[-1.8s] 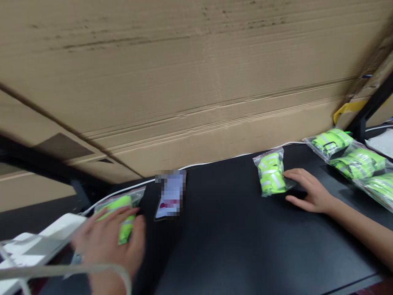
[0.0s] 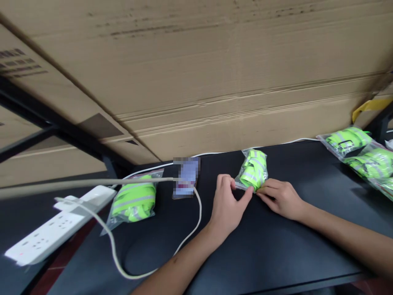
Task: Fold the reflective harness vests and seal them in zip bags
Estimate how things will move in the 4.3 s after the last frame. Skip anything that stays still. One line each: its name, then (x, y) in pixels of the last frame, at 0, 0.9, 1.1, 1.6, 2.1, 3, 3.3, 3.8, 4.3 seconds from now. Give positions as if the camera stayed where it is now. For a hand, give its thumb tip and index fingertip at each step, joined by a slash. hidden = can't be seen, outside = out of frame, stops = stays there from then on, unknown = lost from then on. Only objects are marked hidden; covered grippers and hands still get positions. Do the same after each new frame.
neon green reflective harness vest: (254, 170) (254, 167) (256, 167) (255, 183) (253, 183) (248, 188) (250, 183) (256, 179) (285, 163)
clear plastic zip bag: (252, 170) (254, 169) (256, 169) (257, 182) (253, 183) (247, 189) (246, 184) (248, 180) (220, 168)
left hand: (246, 186)/(237, 189) (249, 187)/(232, 182) (250, 191)/(239, 185) (247, 187)/(229, 165) (248, 185)/(238, 172) (243, 192)/(232, 178) (224, 177)/(234, 181) (225, 171)/(233, 179) (199, 159)/(209, 167)
right hand: (261, 194)/(257, 196) (267, 177)/(277, 186) (275, 175)/(277, 176) (269, 174)/(271, 171) (279, 182)/(270, 168) (264, 201)/(263, 182) (264, 194)/(263, 170) (270, 179)/(275, 166) (292, 151)/(289, 154)

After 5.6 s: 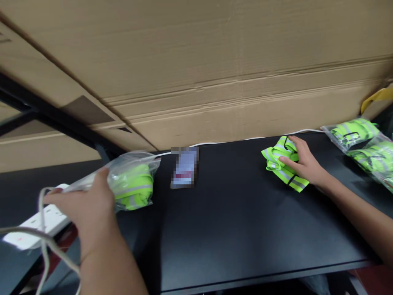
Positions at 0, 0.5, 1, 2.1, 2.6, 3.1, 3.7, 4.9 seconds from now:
neon green reflective harness vest: (284, 163) (277, 166) (273, 169) (251, 167) (229, 173) (248, 180) (248, 145) (253, 168)
clear plastic zip bag: (114, 173) (124, 173) (119, 174) stops
left hand: (110, 176)/(66, 187) (103, 175)/(90, 188) (197, 168)/(188, 153) (220, 175)/(225, 165) (242, 187)/(235, 170) (234, 193)/(245, 179) (238, 161)/(241, 153) (245, 191)/(240, 184)
right hand: (280, 158)/(287, 137) (280, 155)/(287, 140) (277, 157)/(282, 154) (260, 184)/(260, 166) (261, 192)/(255, 170) (262, 195)/(263, 186) (261, 157)/(260, 150) (277, 179)/(284, 184)

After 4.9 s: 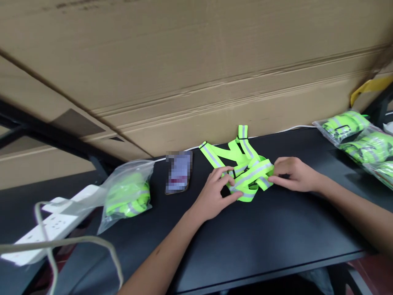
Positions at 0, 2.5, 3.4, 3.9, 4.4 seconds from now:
neon green reflective harness vest: (245, 169) (260, 202) (255, 195) stops
left hand: (239, 192)/(233, 186) (189, 276)/(211, 241) (240, 165)/(233, 149) (240, 159)/(236, 151) (239, 143)/(232, 136)
right hand: (269, 178)/(276, 182) (360, 201)/(345, 188) (260, 179)/(258, 158) (258, 160)/(259, 144) (256, 139)/(264, 130)

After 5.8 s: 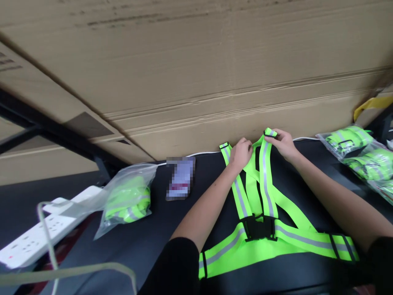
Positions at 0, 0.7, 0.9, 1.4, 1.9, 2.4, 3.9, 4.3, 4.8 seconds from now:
neon green reflective harness vest: (259, 205) (259, 207) (259, 208) (260, 210) (261, 214) (260, 215) (257, 213) (261, 214) (259, 212)
left hand: (251, 147)/(254, 149) (262, 148)/(257, 148) (263, 148)/(257, 146) (265, 154)/(262, 155) (264, 162)/(261, 169) (263, 168)/(258, 170) (215, 269)/(221, 269) (212, 272)/(213, 279) (262, 257)/(262, 223)
right hand: (264, 138)/(265, 135) (258, 143)/(261, 137) (258, 143)/(261, 137) (259, 144)/(262, 136) (261, 141)/(262, 136) (254, 156)/(252, 147) unknown

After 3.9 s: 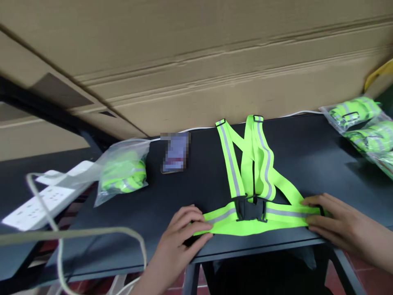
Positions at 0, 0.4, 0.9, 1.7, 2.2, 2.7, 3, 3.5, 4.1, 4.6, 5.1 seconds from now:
neon green reflective harness vest: (251, 185) (255, 185) (253, 183) (253, 187) (250, 191) (250, 188) (250, 188) (254, 193) (254, 193) (253, 186) (255, 184)
left hand: (209, 231)/(215, 230) (206, 232)/(207, 238) (253, 220)/(254, 193) (227, 230)/(228, 203) (189, 212)/(191, 199) unknown

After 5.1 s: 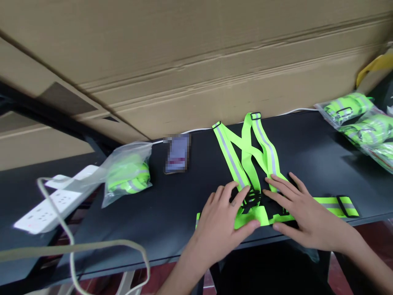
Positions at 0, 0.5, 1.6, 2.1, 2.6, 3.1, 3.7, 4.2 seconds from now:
neon green reflective harness vest: (254, 179) (255, 180) (255, 184) (256, 185) (255, 187) stops
left hand: (254, 217)/(250, 189) (243, 216)/(243, 200) (242, 212)/(252, 199) (250, 213)/(260, 199) (248, 227)/(246, 180) (267, 218)/(263, 184) (258, 246)/(255, 203) (263, 240)/(251, 200)
right hand: (275, 222)/(263, 194) (282, 213)/(273, 196) (269, 214)/(260, 195) (270, 218)/(260, 200) (267, 224)/(258, 196) (260, 232)/(253, 200) (278, 230)/(263, 204) (264, 191)/(262, 184)

